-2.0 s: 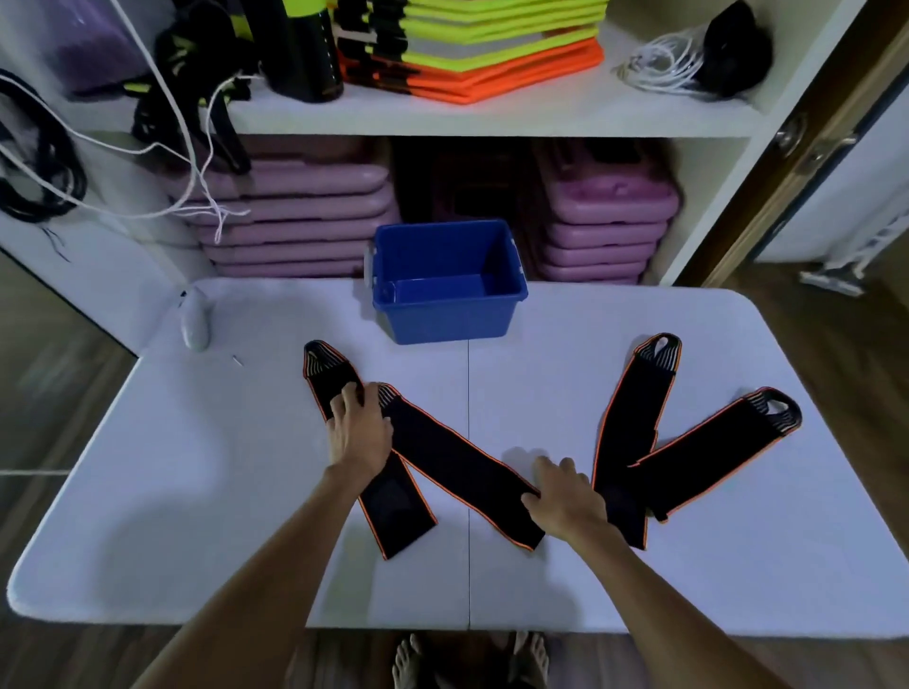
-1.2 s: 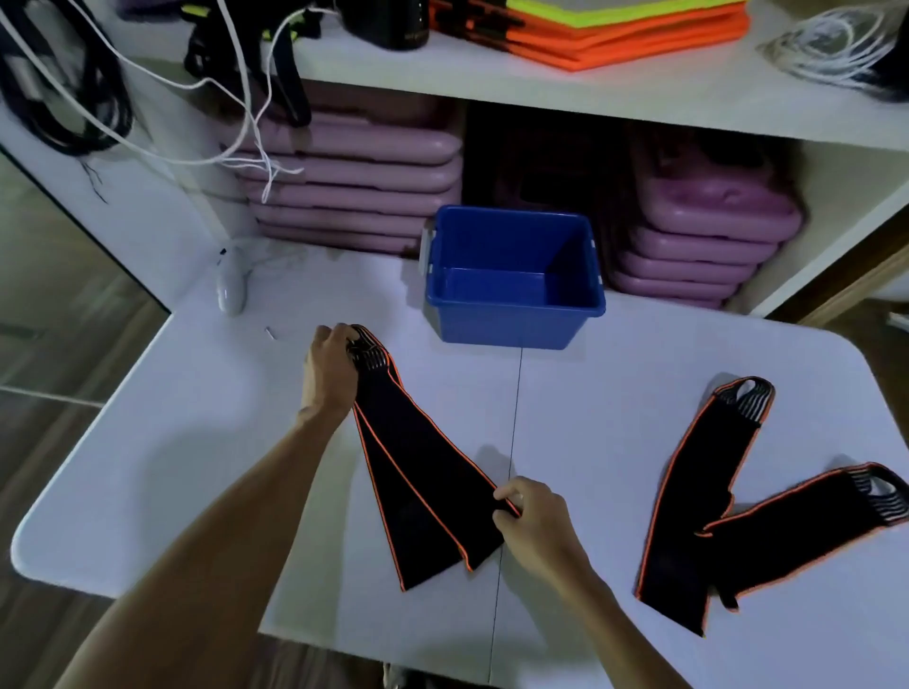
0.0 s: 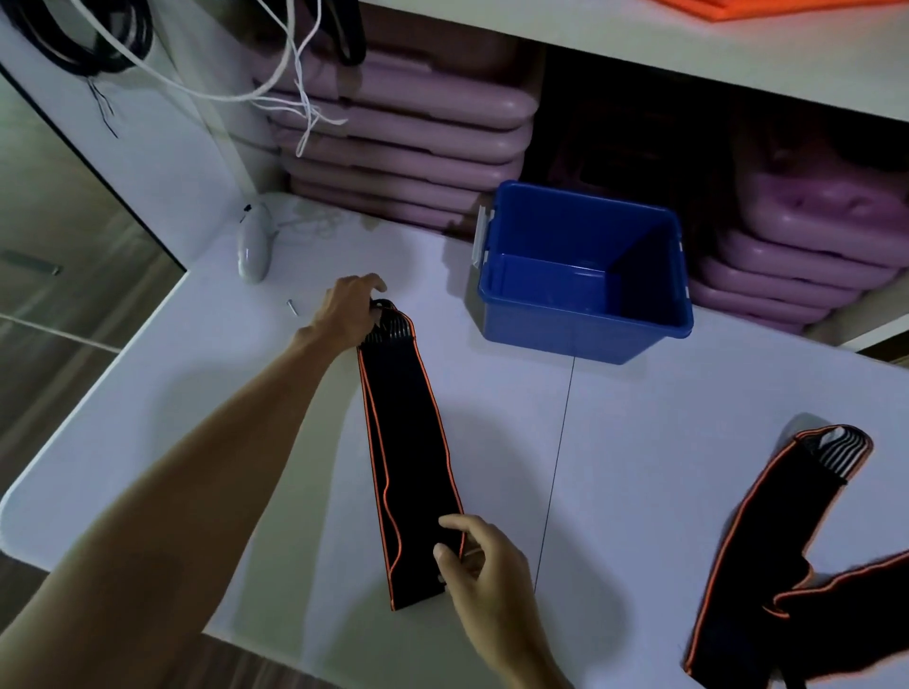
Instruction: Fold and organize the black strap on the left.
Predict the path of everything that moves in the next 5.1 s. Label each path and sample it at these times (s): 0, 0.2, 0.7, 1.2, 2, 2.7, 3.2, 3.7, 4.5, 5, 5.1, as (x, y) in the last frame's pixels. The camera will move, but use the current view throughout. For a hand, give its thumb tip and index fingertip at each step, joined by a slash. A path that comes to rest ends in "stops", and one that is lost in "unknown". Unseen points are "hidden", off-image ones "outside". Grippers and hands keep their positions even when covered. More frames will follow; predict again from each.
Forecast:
left hand: (375, 310)/(381, 289) (368, 300)/(375, 296) (395, 362)/(377, 349) (363, 343)/(365, 348) (358, 343)/(352, 320) (367, 302)/(374, 282) (381, 308)/(387, 300) (386, 314)/(383, 290) (391, 553)/(392, 516) (411, 548)/(409, 496) (412, 541)/(409, 501)
right hand: (435, 546)/(433, 520) (442, 556)/(436, 525) (448, 552)/(427, 519) (446, 555)/(425, 519) (394, 579)/(418, 511) (458, 572)/(423, 525) (460, 573)/(424, 534) (440, 573)/(429, 520) (439, 560)/(404, 530) (443, 566)/(427, 532) (442, 566)/(422, 530)

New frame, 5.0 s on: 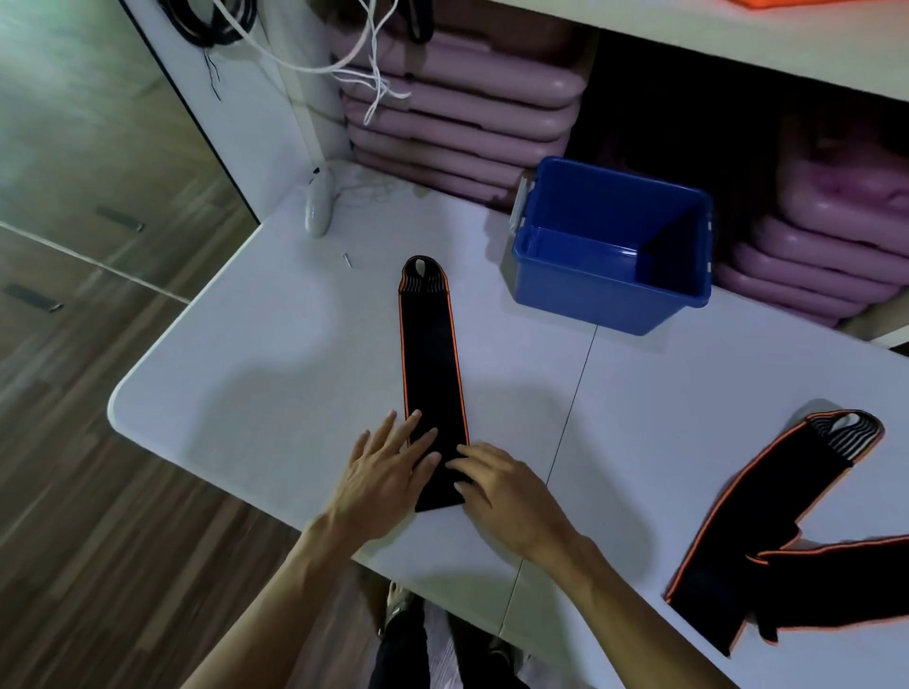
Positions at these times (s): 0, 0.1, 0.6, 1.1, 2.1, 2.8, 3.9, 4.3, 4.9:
left hand: (434, 456)/(435, 422) (435, 451)/(435, 426) (454, 527)/(433, 436) (442, 484)/(437, 458) (434, 501)/(435, 484) (426, 440)/(425, 422) (425, 462)/(422, 436) (422, 450)/(415, 428) (435, 486)/(427, 465)
right hand: (459, 478)/(448, 452) (458, 478)/(444, 450) (449, 492)/(438, 458) (457, 483)/(449, 455) (457, 462)/(451, 436) (450, 440)/(447, 418) (443, 446)/(447, 437) (437, 432)/(438, 419) (444, 481)/(451, 458)

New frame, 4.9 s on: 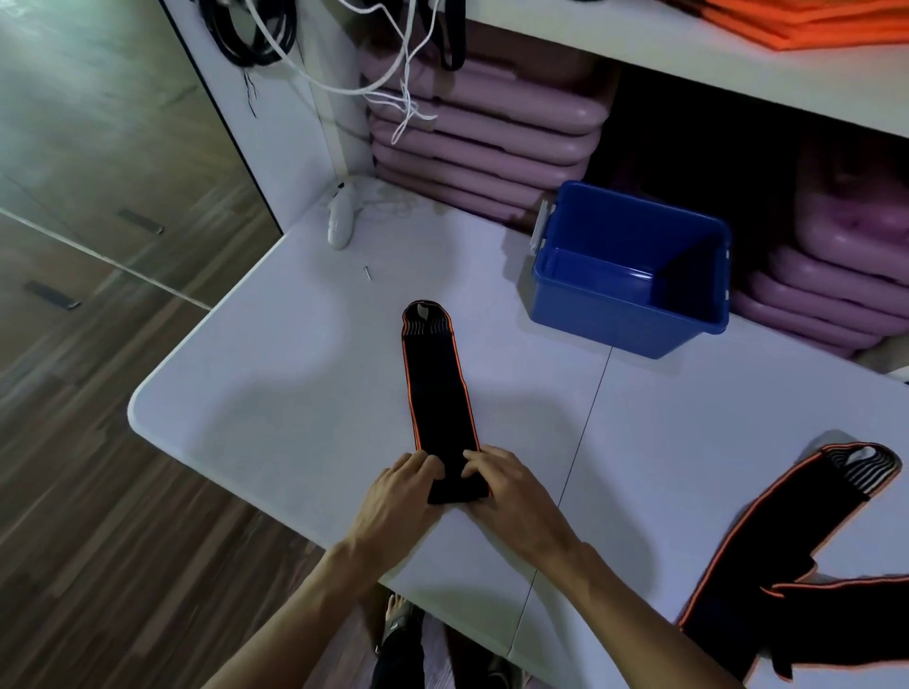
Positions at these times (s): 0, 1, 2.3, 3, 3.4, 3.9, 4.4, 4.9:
left hand: (448, 501)/(440, 479) (415, 359)/(392, 349) (434, 328)/(427, 307) (430, 398)/(431, 378) (441, 452)/(438, 432) (443, 477)/(432, 470) (444, 469)/(441, 441) (447, 477)/(441, 456)
right hand: (458, 496)/(464, 473) (440, 471)/(454, 436) (439, 473)/(452, 436) (439, 471)/(453, 438) (439, 472)/(449, 431) (451, 467)/(456, 452) (447, 459)/(450, 442) (445, 463)/(446, 441)

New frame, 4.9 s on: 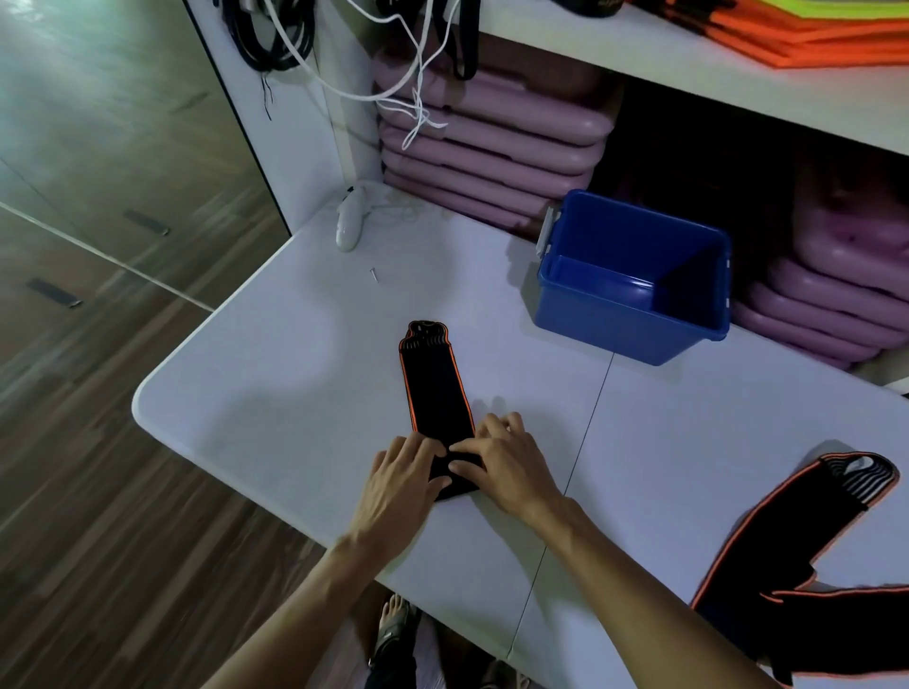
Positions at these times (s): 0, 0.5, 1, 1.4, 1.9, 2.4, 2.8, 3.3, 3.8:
black strap with orange trim: (438, 409) (448, 409) (447, 406) (450, 406) (451, 406) (449, 412) (455, 417) (449, 426) (445, 415)
left hand: (450, 475)/(444, 455) (446, 477)/(444, 455) (438, 440)/(434, 437) (440, 434)/(445, 432) (456, 456)/(445, 415) (444, 408)/(414, 414) (439, 413)/(438, 409) (455, 438)/(445, 419) (434, 416)/(419, 406)
right hand: (448, 461)/(449, 440) (458, 495)/(460, 448) (455, 448)/(457, 431) (455, 436)/(456, 415) (458, 452)/(464, 424) (462, 404)/(468, 408) (461, 434)/(465, 415) (453, 456)/(465, 420) (446, 408)/(471, 422)

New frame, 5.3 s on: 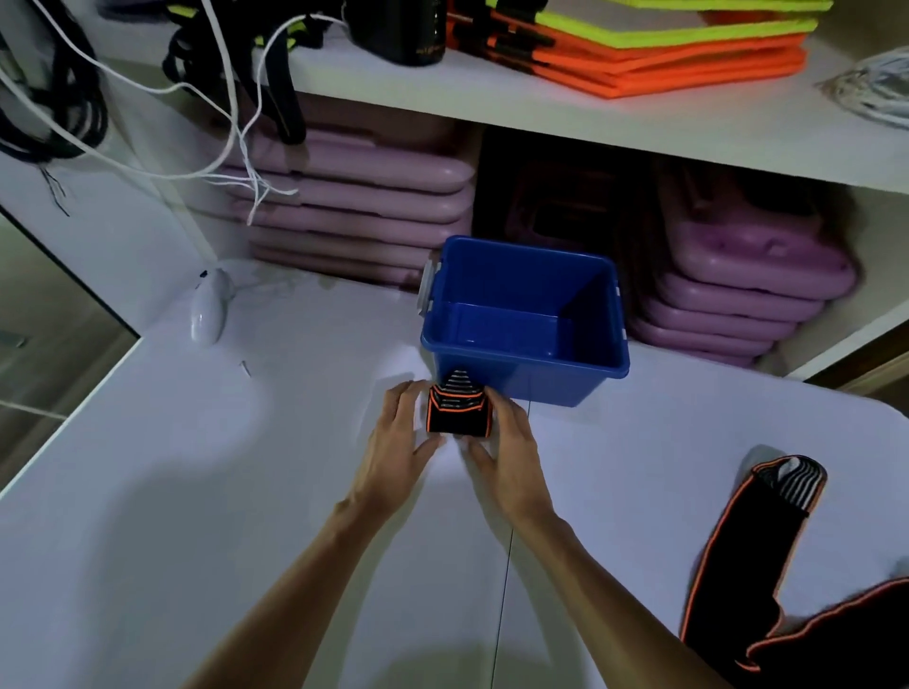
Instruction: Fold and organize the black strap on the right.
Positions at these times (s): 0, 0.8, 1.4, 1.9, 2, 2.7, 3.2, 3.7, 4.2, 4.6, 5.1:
black strap with orange trim: (845, 646) (842, 656) (787, 645) (768, 630) (757, 622) (711, 587) (723, 585) (731, 588) (720, 587) (709, 586) (696, 584)
left hand: (441, 432)/(424, 384) (802, 623)/(785, 581) outside/(756, 639) outside outside outside/(687, 673) outside/(722, 685) outside (798, 636)/(789, 575) (811, 590)/(790, 525) (832, 529)/(808, 469)
right hand: (464, 435)/(483, 387) (842, 638)/(854, 605) outside outside outside (790, 493)/(799, 463) (763, 632)/(774, 587) outside outside outside/(740, 687) outside

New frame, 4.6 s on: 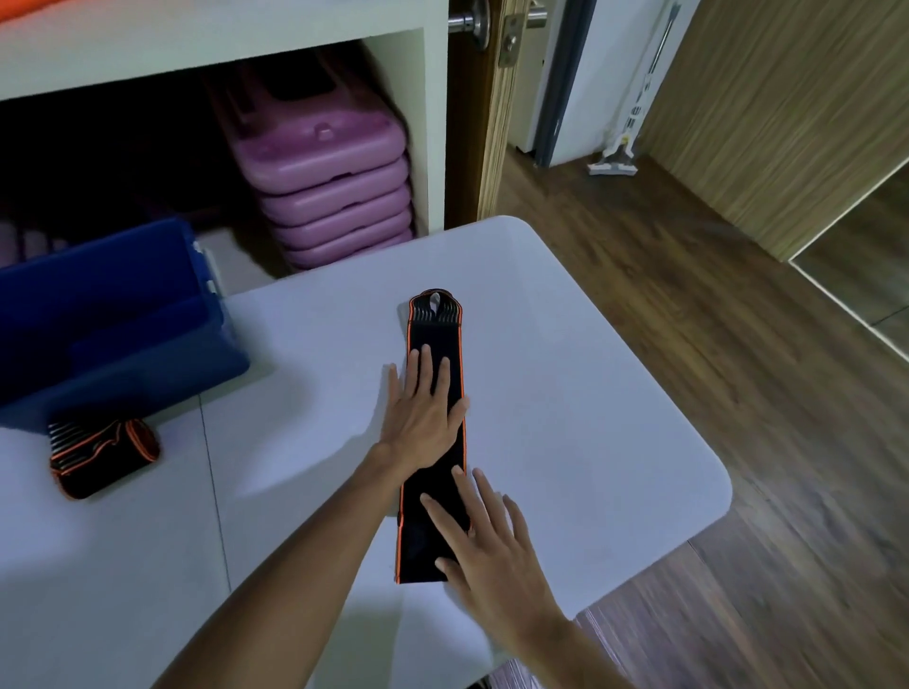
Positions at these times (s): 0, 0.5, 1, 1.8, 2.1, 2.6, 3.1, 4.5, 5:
left hand: (462, 393)/(441, 354) (470, 337)/(443, 303) (462, 316)/(448, 305) (413, 478)/(410, 447) (411, 549)/(419, 511) (429, 500)/(428, 441) (432, 495)/(435, 457) (421, 528)/(429, 506) (419, 509)/(421, 512)
right hand: (445, 575)/(432, 501) (451, 579)/(433, 518) (452, 575)/(436, 511) (444, 565)/(447, 518) (443, 567)/(445, 533) (423, 587)/(434, 508) (442, 571)/(446, 524) (451, 529)/(457, 530) (453, 509)/(448, 506)

